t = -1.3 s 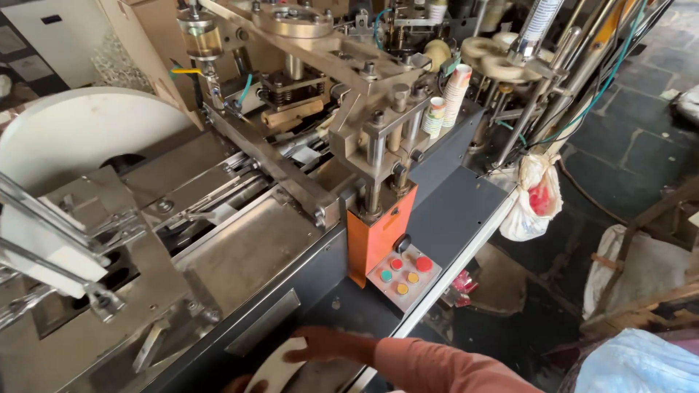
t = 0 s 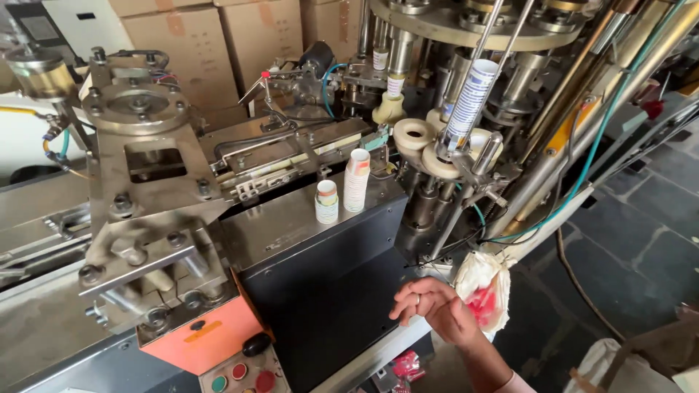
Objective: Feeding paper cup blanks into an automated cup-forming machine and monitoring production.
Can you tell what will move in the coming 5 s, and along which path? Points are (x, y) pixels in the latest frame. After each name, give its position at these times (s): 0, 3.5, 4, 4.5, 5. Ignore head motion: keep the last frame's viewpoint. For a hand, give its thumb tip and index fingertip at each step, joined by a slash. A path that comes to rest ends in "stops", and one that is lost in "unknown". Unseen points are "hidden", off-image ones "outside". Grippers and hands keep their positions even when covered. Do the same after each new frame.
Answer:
right hand: (460, 300)/(414, 287) (388, 240)/(398, 223) (365, 321)/(361, 309) (363, 327)/(359, 313) outside/(308, 377)

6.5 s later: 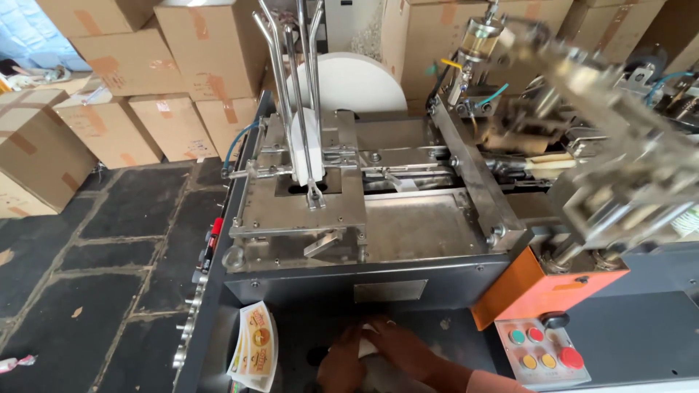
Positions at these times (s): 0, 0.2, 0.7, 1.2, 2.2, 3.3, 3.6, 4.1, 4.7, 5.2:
stack of white cup blanks: (367, 343) (363, 337) (420, 275) (433, 260) (360, 347) (367, 349) (398, 307) (427, 272) (416, 361) (364, 353)
left hand: (355, 360)/(358, 326) (354, 355)/(354, 322) (401, 290)/(406, 260) (416, 271)/(419, 256) (387, 337)/(388, 332) (360, 367)/(357, 337) (385, 327)/(379, 293) (410, 290)/(413, 261) (404, 350)/(401, 338) (355, 347)/(350, 325)
right hand: (377, 353)/(361, 333) (373, 349)/(363, 332) (433, 294)/(425, 257) (449, 282)/(442, 253) (402, 342)/(408, 316) (373, 361)/(366, 347) (413, 320)/(405, 289) (442, 290)/(433, 256) (426, 361)/(435, 332) (396, 357)/(412, 331)

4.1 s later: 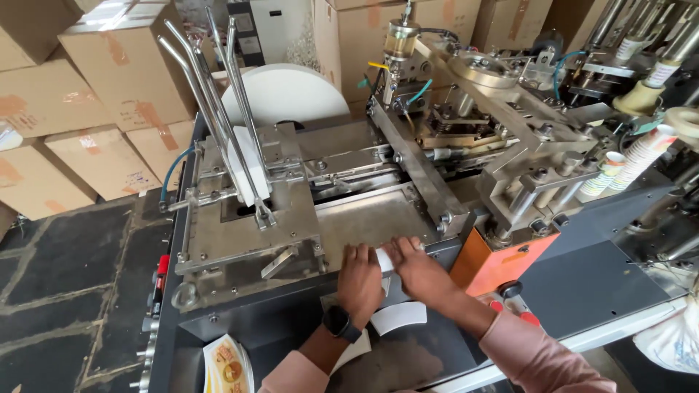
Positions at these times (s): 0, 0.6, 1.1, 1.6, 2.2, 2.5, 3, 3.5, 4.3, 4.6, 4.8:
stack of white cup blanks: (383, 260) (393, 346) (344, 355) (329, 340) (372, 265) (365, 260) (379, 337) (354, 339) (345, 336) (372, 268) (371, 266)
left hand: (372, 281)/(369, 254) (380, 339)/(375, 330) (333, 352)/(324, 333) unknown
right hand: (401, 273)/(385, 244) (402, 344)/(404, 313) (374, 349)/(384, 320) (342, 364)/(330, 341) (385, 281)/(369, 246) (382, 269)/(369, 244) (394, 342)/(394, 308) (391, 318)/(399, 296) (351, 343)/(339, 337) (385, 276)/(370, 248) (383, 284)/(372, 250)

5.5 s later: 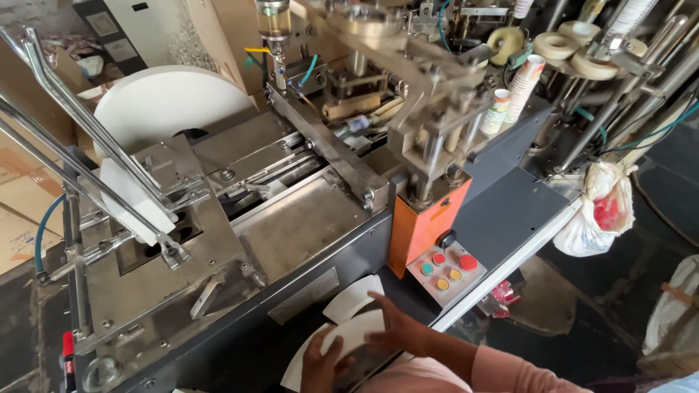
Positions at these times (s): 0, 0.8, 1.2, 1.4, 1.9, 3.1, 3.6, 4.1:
stack of white cup blanks: (354, 332) (312, 350) (319, 341) (318, 267) (318, 239) (315, 347) (316, 349) (319, 319)
left hand: (341, 333)/(333, 325) (320, 369)/(299, 341) (309, 353)/(291, 319) (309, 290)/(299, 258) (310, 261)/(307, 240) unknown
right hand: (367, 335)/(362, 300) (325, 361)/(315, 352) (331, 337)/(310, 320) (341, 268)/(314, 247) (341, 244)/(321, 226) (329, 365)/(313, 351) (329, 354)/(311, 351) (339, 320)/(316, 305)

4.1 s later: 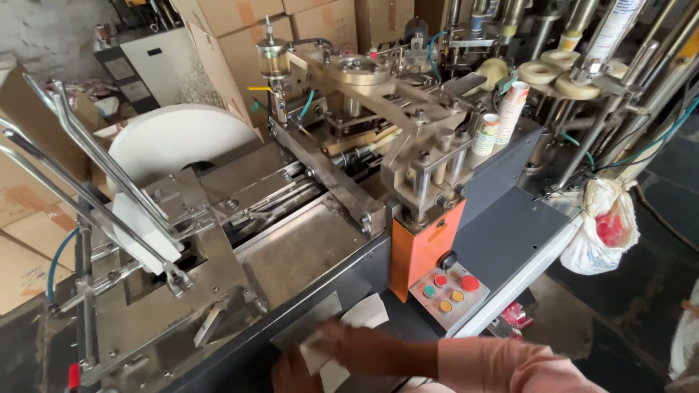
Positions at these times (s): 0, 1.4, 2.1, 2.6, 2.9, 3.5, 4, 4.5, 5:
stack of white cup blanks: (317, 354) (375, 371) outside outside (289, 293) (295, 299) (348, 356) outside outside
right hand: (335, 354)/(313, 339) (379, 366)/(372, 330) outside outside/(333, 388) (325, 291)/(300, 268) (331, 290)/(314, 278) (362, 357)/(353, 332) outside/(330, 381) (353, 391)/(329, 371)

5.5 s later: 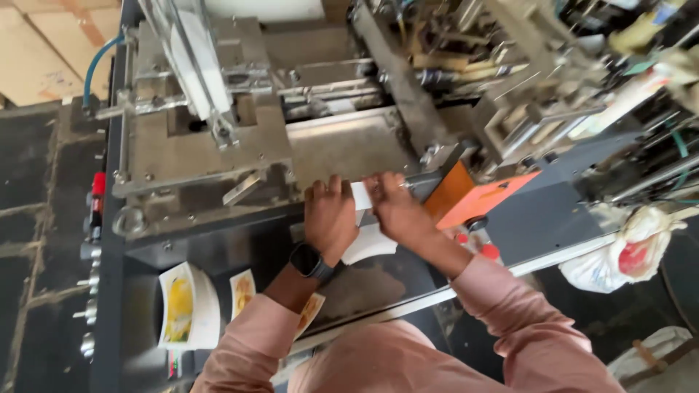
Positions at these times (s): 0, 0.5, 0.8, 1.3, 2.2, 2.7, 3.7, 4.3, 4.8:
stack of white cup blanks: (362, 195) (355, 238) (384, 269) (372, 241) (372, 241) (372, 241) (372, 241) (393, 241) (373, 268)
orange printed cup blank: (242, 293) (242, 293) (242, 293) (208, 316) (288, 321) (285, 320) (188, 281) stops
orange printed cup blank: (309, 312) (309, 312) (309, 312) (309, 312) (292, 347) (283, 327) (188, 281) stops
left hand: (348, 217)/(345, 188) (348, 252)/(342, 233) (368, 266)/(363, 261) (276, 294)/(267, 288) (285, 345)/(285, 333) (278, 348)/(276, 329) (323, 249)/(300, 240) unknown
right hand: (376, 210)/(367, 177) (391, 254)/(380, 229) (394, 271)/(400, 245) (333, 319)/(332, 285) (329, 311)/(318, 306) (332, 295)/(321, 272) (390, 254)/(390, 247) (397, 240)/(407, 213) (390, 290)/(393, 232)

